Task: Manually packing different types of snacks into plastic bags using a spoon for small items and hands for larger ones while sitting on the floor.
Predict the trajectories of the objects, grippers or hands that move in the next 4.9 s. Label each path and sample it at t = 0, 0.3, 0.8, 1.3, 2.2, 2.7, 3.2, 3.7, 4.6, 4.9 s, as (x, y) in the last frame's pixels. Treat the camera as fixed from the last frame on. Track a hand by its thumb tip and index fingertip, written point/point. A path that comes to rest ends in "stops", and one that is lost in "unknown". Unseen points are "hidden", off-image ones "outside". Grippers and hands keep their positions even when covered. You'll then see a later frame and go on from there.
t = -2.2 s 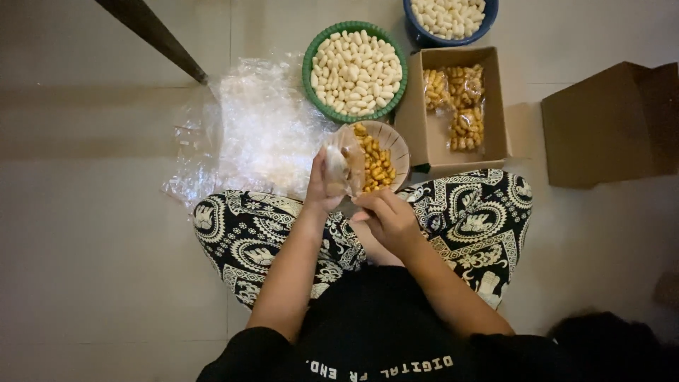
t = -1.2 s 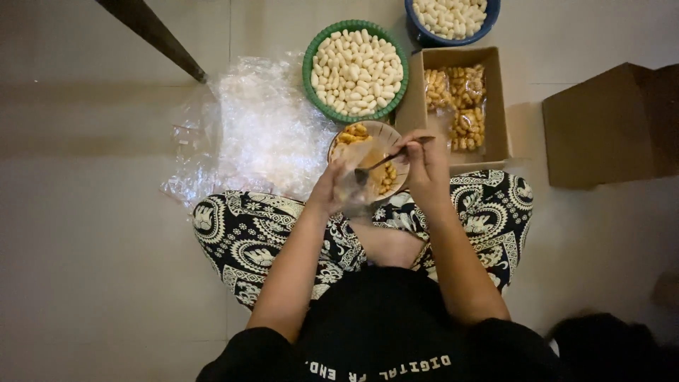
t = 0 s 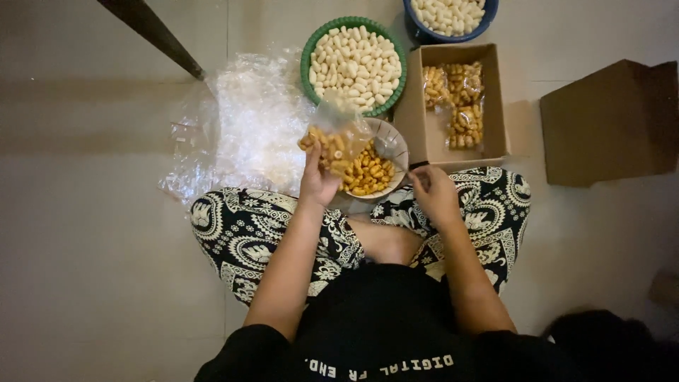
clear plastic bag of orange snacks: (335, 138) (362, 152) (378, 156) (380, 160) (370, 151) (327, 141) (315, 145) (321, 148) stops
metal spoon: (401, 168) hidden hidden hidden (384, 185) (385, 173) (408, 158) (404, 159) (394, 191) (401, 180)
left hand: (316, 137)/(327, 132) (322, 141)/(360, 134) (361, 162)/(368, 157) (364, 167)/(370, 152) (338, 142)/(356, 137) (304, 133)/(326, 126) (295, 139)/(309, 130) (297, 143)/(312, 135) stops
right hand: (410, 176)/(415, 175) (376, 179)/(384, 158) (384, 155)/(384, 152) (375, 166)/(393, 150) (407, 155)/(412, 142) (383, 198)/(397, 179) (414, 163)/(420, 156) (410, 169)/(404, 161) (406, 203)/(395, 197) (409, 187)/(400, 183)

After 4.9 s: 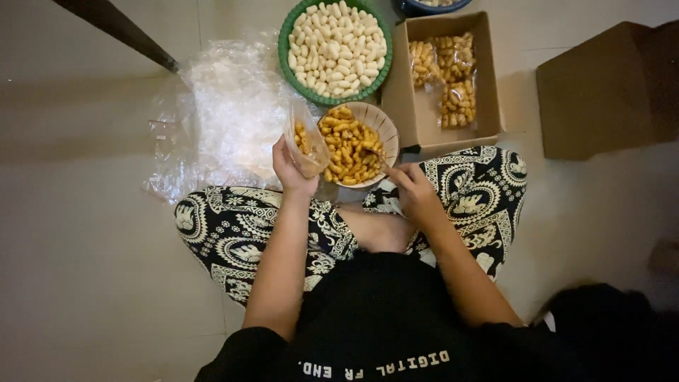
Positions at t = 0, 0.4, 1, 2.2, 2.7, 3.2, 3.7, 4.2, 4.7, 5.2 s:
clear plastic bag of orange snacks: (306, 141) (302, 138) (307, 141) (299, 140) (301, 139) (302, 139) (318, 143) (325, 143) stops
metal spoon: (386, 168) (385, 172) (377, 186) (353, 191) (362, 178) (363, 178) (381, 167) (395, 152) (391, 148) (398, 149)
left hand: (279, 139)/(294, 128) (276, 138)/(289, 127) (279, 138)/(293, 130) (271, 138)/(285, 128) (273, 138)/(287, 128) (274, 136)/(289, 128) (290, 133)/(300, 126) (296, 131)/(303, 126) stops
right hand: (395, 175)/(384, 171) (397, 186)/(388, 177) (391, 198)/(377, 193) (357, 199)/(351, 194) (371, 188)/(363, 182) (370, 184)/(364, 178) (391, 170)/(384, 169) (401, 159)/(394, 155) (409, 151)/(396, 152) (419, 149)/(403, 152)

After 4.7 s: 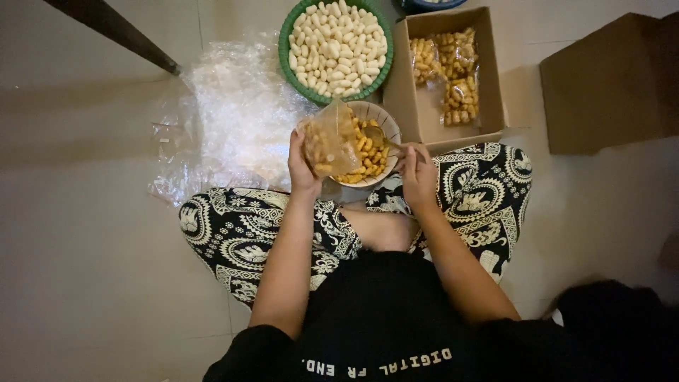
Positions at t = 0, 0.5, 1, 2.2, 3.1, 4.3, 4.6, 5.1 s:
metal spoon: (395, 144) (402, 146) (405, 144) (373, 159) (365, 170) (394, 139) (404, 135) (428, 139)
left hand: (301, 130)/(307, 124) (300, 126)/(307, 125) (302, 128)/(307, 122) (312, 129)/(320, 116) (314, 126)/(333, 120) (304, 127)/(312, 121) (309, 128)/(313, 121) (309, 132)/(310, 123)
right hand: (413, 147)/(399, 149) (422, 146)/(406, 148) (429, 141)/(414, 139) (391, 170)/(376, 165) (369, 183)/(369, 175) (403, 145)/(397, 140) (427, 133)/(411, 136) (459, 131)/(441, 131)

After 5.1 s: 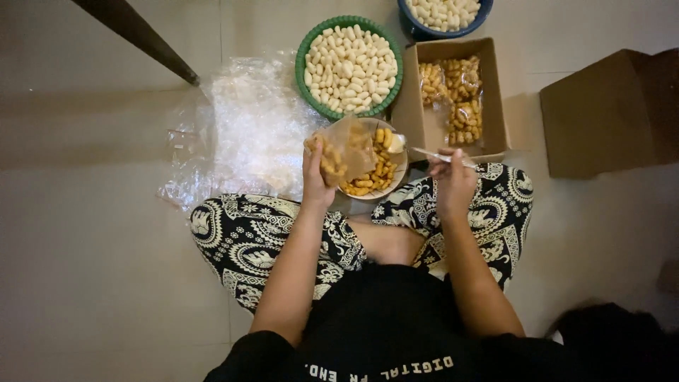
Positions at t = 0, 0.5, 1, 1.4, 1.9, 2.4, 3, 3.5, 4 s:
clear plastic bag of orange snacks: (342, 152) (357, 162) (359, 162) (358, 162) (359, 162) (359, 160) (346, 146) (358, 163) (358, 163)
metal spoon: (432, 155) (389, 167) (378, 184) (377, 182) (378, 173) (375, 189) (445, 146) (411, 157) (408, 155)
left hand: (318, 145)/(319, 137) (328, 147)/(343, 146) (331, 146)/(353, 147) (331, 143)/(351, 146) (333, 154)/(347, 156) (340, 155)/(346, 152) (330, 143)/(337, 137) (343, 159)/(347, 149) (341, 153)/(352, 145)
right hand: (462, 148)/(445, 148) (397, 173)/(392, 169) (378, 189)/(381, 185) (386, 188)/(385, 189) (383, 177)/(384, 182) (373, 188)/(376, 185) (494, 147)/(469, 150) (418, 163)/(414, 161) (417, 158)/(407, 154)

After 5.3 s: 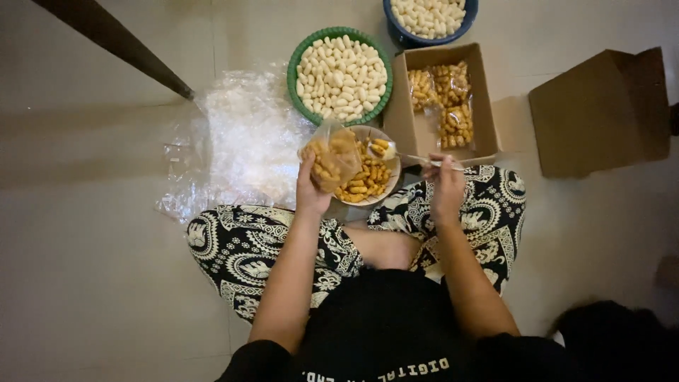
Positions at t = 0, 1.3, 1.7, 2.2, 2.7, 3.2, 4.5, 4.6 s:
clear plastic bag of orange snacks: (333, 157) (347, 167) (345, 165) (345, 166) (366, 174) (369, 180) (360, 180) (361, 178)
metal spoon: (415, 158) (384, 175) (410, 173) (394, 171) hidden hidden hidden (381, 164)
left hand: (310, 153)/(319, 146) (319, 153)/(341, 150) (312, 144)/(340, 145) (308, 151)/(338, 152) (347, 161)/(365, 168) (357, 190)/(356, 170) (359, 196)/(358, 195) (359, 198)/(356, 198)
right hand: (451, 156)/(432, 155) (394, 177)/(385, 182) (433, 181)/(413, 181) (394, 180)/(396, 172) (357, 192)/(373, 161) (371, 188)/(375, 179) (371, 191)/(372, 181) (376, 181)/(372, 174)

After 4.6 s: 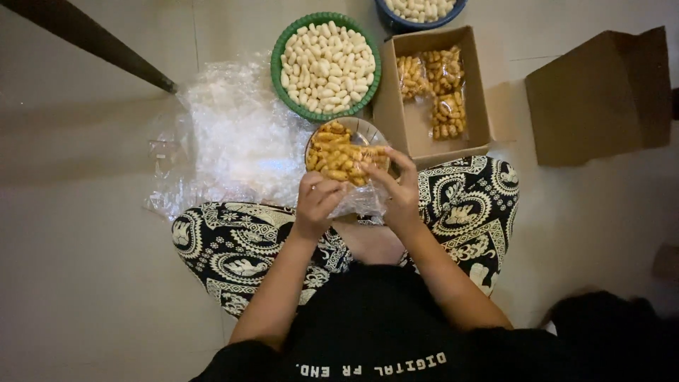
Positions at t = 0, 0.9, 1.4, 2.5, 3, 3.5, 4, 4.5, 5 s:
clear plastic bag of orange snacks: (352, 172) (337, 176) (309, 164) (326, 175) (303, 165) (287, 157) (318, 163) (322, 167) (319, 160)
left hand: (350, 192)/(347, 192) (348, 187)/(332, 165) (308, 157)/(296, 150) (327, 166)/(318, 151) (297, 156)/(292, 146) (285, 143)/(279, 138) (307, 156)/(299, 147) (316, 158)/(305, 144) (304, 152)/(295, 142)
right hand: (367, 175)/(363, 168) (360, 192)/(365, 191) (358, 206)/(357, 208) (391, 175)/(389, 152) (377, 216)/(373, 200) (382, 224)/(379, 218) (364, 218)/(366, 212) (351, 218)/(365, 196) (417, 177)/(429, 190)

